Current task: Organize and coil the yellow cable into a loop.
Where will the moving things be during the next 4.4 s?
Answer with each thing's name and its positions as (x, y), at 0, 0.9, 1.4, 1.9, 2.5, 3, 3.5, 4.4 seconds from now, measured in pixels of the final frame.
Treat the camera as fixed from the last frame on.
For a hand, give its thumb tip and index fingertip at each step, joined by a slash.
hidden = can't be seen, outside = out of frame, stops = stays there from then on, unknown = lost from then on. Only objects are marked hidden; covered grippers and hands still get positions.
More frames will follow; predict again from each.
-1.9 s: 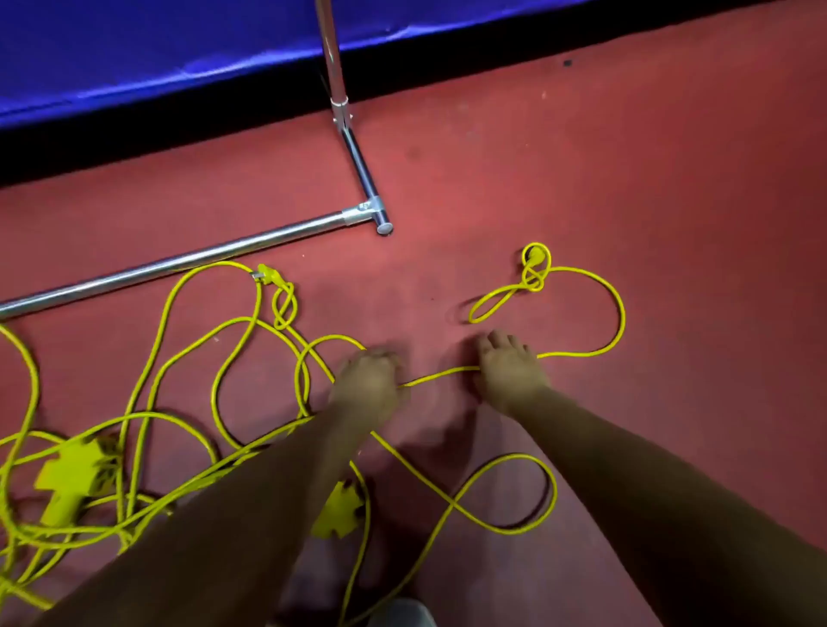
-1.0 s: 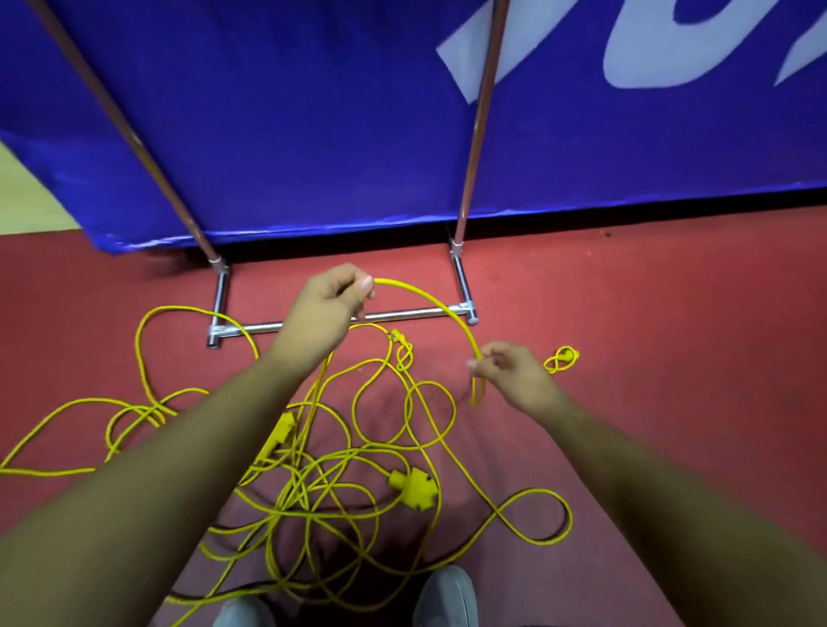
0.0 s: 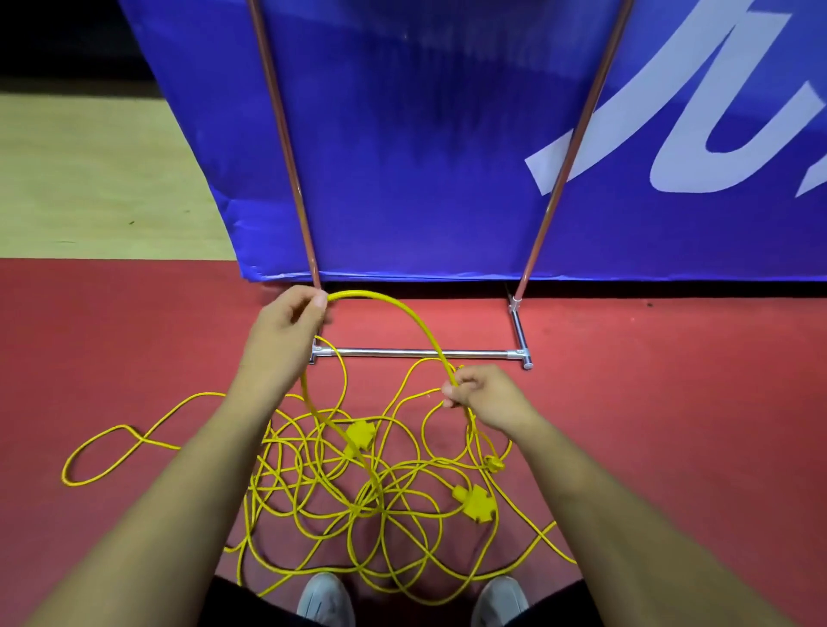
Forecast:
yellow extension cable: (381, 297) (352, 336) (396, 344) (400, 338) (377, 346) (371, 341) (374, 335) (383, 360)
left hand: (328, 303)/(334, 306) (316, 322)/(329, 295) (368, 337)/(362, 358) (378, 359)/(356, 296) (373, 359)/(374, 342) (373, 350)/(362, 344) (337, 329)/(354, 318) (329, 322)/(340, 323)
right hand: (443, 393)/(449, 405) (393, 371)/(399, 366) (441, 361)/(435, 364) (410, 357)/(400, 342) (417, 346)/(410, 351) (392, 347)/(399, 350) (420, 352)/(402, 317) (427, 316)/(421, 308)

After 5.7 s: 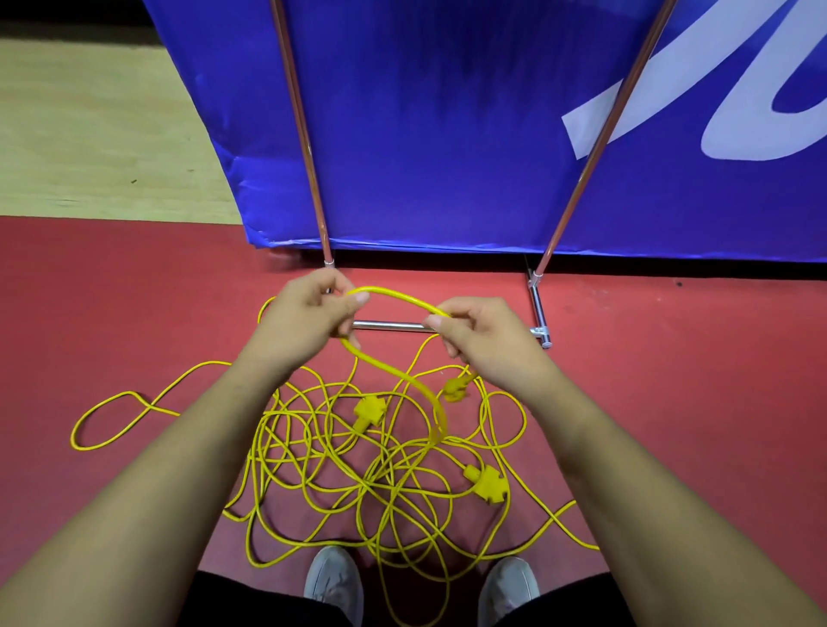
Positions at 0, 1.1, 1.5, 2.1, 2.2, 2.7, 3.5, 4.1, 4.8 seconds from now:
yellow extension cable: (394, 371) (435, 318) (411, 289) (396, 269) (390, 275) (385, 398) (371, 363) (357, 364) (352, 357)
left hand: (363, 295)/(352, 306) (407, 357)/(389, 300) (392, 334)/(371, 357) (311, 244)/(323, 267) (291, 239)/(308, 258) (373, 315)/(381, 339) (397, 327)/(398, 364) (381, 334)/(389, 373) (340, 326)/(340, 367)
right hand: (433, 319)/(433, 334) (441, 334)/(439, 313) (488, 271)/(479, 259) (475, 323)/(474, 334) (482, 340)/(482, 352) (425, 383)/(427, 391) (406, 329)/(407, 337) (391, 352)/(392, 358) (442, 334)/(447, 348)

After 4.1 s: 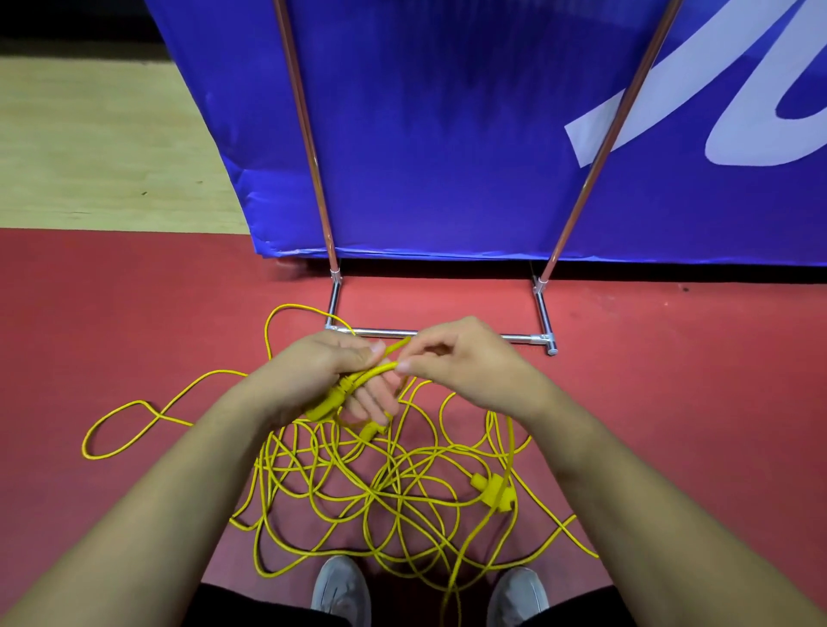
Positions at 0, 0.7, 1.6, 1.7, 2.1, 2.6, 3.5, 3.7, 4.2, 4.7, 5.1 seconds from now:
yellow extension cable: (364, 376) (359, 368) (372, 374) (380, 344) (362, 283) (339, 287) (346, 371) (362, 364) (323, 339) (359, 329) (365, 345)
left hand: (388, 347)/(396, 384) (348, 340)/(348, 379) (388, 356)/(384, 394) (376, 336)/(376, 365) (327, 282)/(347, 312) (313, 302)/(331, 328) (356, 353)/(375, 379) (379, 349)/(387, 376) (336, 300)/(344, 323) (357, 319)/(362, 340) (366, 335)/(373, 356)
right hand: (397, 365)/(399, 370) (448, 345)/(453, 358) (383, 372)/(402, 370) (412, 353)/(429, 352) (459, 342)/(461, 355) (473, 345)/(470, 347) (417, 336)/(413, 341) (391, 346)/(399, 337) (435, 388)/(453, 403) (449, 342)/(446, 349) (401, 355)/(406, 364)

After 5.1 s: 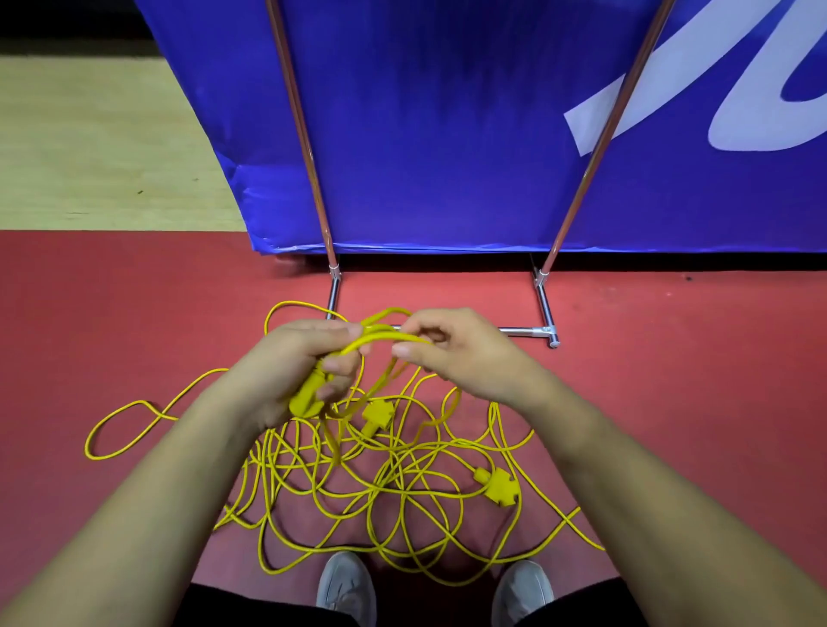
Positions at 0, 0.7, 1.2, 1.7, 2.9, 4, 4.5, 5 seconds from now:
yellow extension cable: (362, 341) (358, 336) (351, 377) (348, 368) (288, 343) (341, 391) (308, 373) (344, 411)
left hand: (363, 332)/(370, 353) (350, 334)/(354, 353) (365, 359)/(379, 386) (359, 359)/(365, 384) (271, 262)/(300, 280) (375, 358)/(381, 371) (338, 351)/(334, 359) (371, 373)/(380, 388)
right hand: (399, 352)/(405, 360) (421, 370)/(440, 378) (404, 370)/(400, 375) (448, 360)/(449, 365) (458, 352)/(466, 359) (382, 357)/(384, 357) (451, 350)/(451, 359) (392, 352)/(391, 357)

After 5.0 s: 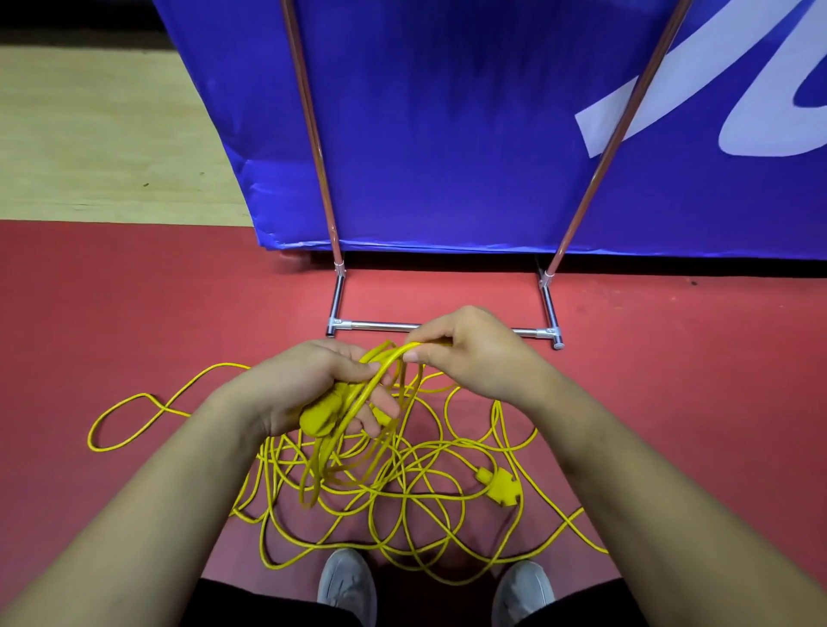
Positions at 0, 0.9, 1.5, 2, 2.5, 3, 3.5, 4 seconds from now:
yellow extension cable: (355, 407) (336, 400) (327, 367) (351, 386) (342, 391) (349, 384) (335, 404) (363, 405)
left hand: (383, 370)/(392, 385) (359, 307)/(374, 327) (321, 276)/(330, 290) (397, 349)/(397, 363) (374, 345)/(377, 354) (335, 319)/(333, 330) (366, 361)/(370, 371) (375, 338)/(368, 350)
right hand: (404, 350)/(403, 354) (456, 343)/(469, 362) (462, 372)/(473, 373) (408, 363)/(410, 368) (430, 325)/(428, 332) (465, 386)/(484, 394) (419, 345)/(414, 346) (455, 344)/(467, 349)

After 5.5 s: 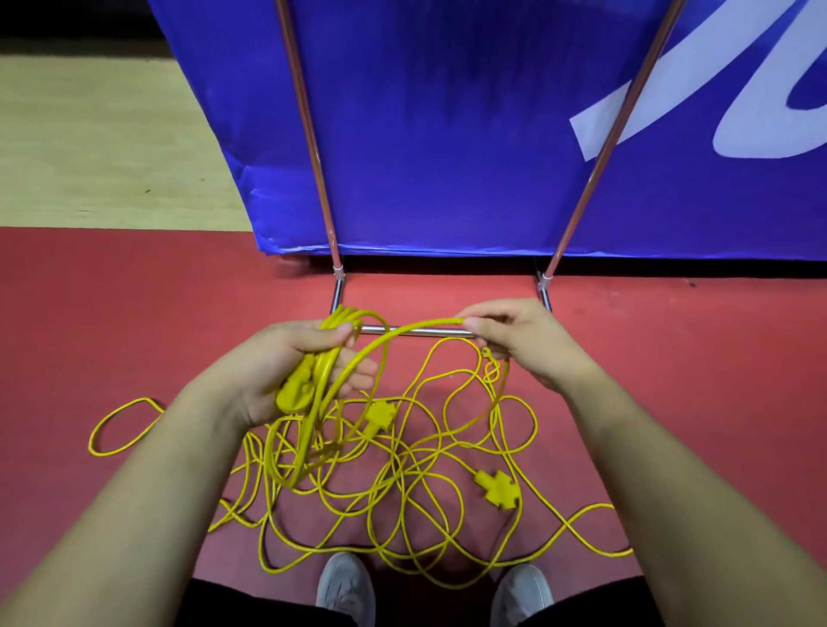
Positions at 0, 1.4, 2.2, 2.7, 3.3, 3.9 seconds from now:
yellow extension cable: (323, 394) (357, 413) (364, 381) (315, 357) (379, 396) (365, 401)
left hand: (354, 336)/(362, 343) (387, 367)/(381, 389) (341, 308)/(373, 304) (327, 298)/(336, 298) (370, 335)/(369, 328) (371, 358)/(372, 345)
right hand: (464, 321)/(455, 317) (399, 366)/(414, 350) (468, 350)/(477, 359) (465, 368)/(478, 370) (445, 335)/(447, 338) (382, 351)/(389, 355)

